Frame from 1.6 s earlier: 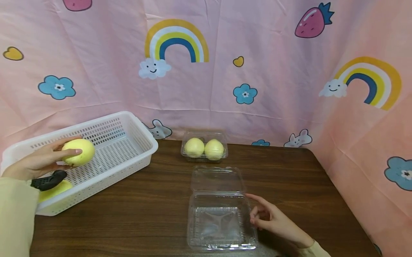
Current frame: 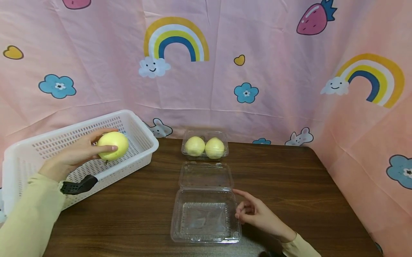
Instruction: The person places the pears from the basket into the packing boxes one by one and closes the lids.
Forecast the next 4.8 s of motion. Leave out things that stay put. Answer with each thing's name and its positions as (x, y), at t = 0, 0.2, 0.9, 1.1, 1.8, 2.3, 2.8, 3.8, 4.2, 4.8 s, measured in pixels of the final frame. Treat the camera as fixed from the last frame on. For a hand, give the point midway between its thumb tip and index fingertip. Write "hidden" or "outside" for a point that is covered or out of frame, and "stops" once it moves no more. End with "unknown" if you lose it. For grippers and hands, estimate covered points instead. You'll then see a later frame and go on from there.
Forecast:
yellow pear: (113, 146) (117, 146) (128, 150) (131, 151) (146, 156) (155, 160) (163, 166) (179, 175) (185, 179) (194, 186)
left hand: (112, 140) (117, 140) (127, 143) (131, 144) (145, 149) (154, 154) (162, 160) (178, 170) (185, 173) (192, 179)

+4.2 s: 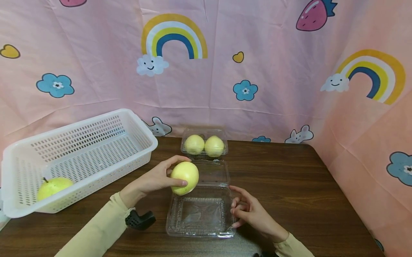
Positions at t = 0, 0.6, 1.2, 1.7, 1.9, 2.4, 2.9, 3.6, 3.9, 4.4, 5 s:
yellow pear: (184, 178) (193, 184) (202, 192) (206, 200) (209, 203) (214, 209) stops
left hand: (184, 172) (191, 178) (200, 186) (204, 194) (207, 196) (212, 204) (213, 203) (212, 200) (208, 197) (198, 192) (186, 182)

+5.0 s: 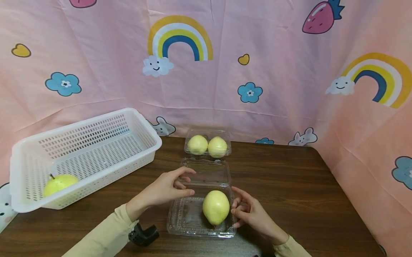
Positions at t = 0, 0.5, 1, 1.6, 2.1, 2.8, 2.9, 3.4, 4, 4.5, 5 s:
yellow pear: (61, 187) (61, 187) (61, 187) (61, 187) (61, 187) (61, 187) (61, 187) (61, 187) (61, 187) (61, 187) (67, 181)
left hand: (189, 182) (182, 178) (174, 177) (151, 173) (136, 168) (111, 164) (107, 165) (80, 166) (68, 171) (62, 170) (68, 166)

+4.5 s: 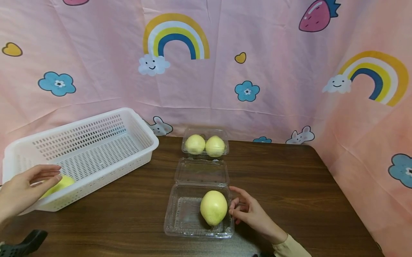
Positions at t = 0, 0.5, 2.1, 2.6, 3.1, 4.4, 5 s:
yellow pear: (57, 188) (60, 182) (68, 175) (68, 172) (65, 173) (74, 159) (84, 155)
left hand: (56, 172) (63, 167) (75, 169) (71, 165) (67, 164) (75, 152) (85, 148)

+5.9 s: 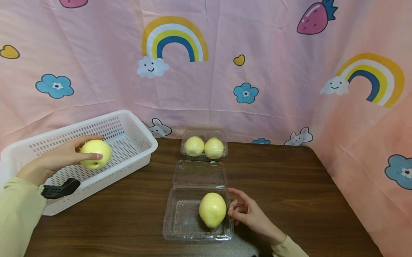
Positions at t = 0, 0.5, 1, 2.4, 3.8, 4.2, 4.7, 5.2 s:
yellow pear: (95, 154) (102, 154) (107, 154) (122, 158) (138, 165) (147, 170) (157, 175) (168, 183)
left hand: (96, 147) (103, 147) (109, 147) (123, 153) (141, 160) (150, 165) (161, 172) (171, 181)

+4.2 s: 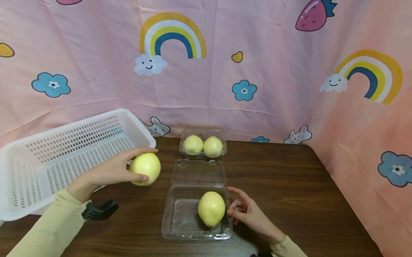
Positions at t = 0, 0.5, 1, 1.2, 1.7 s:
yellow pear: (145, 169) (155, 175) (167, 183) (171, 186) (178, 195)
left hand: (148, 164) (159, 171) (169, 180) (173, 183) (181, 193)

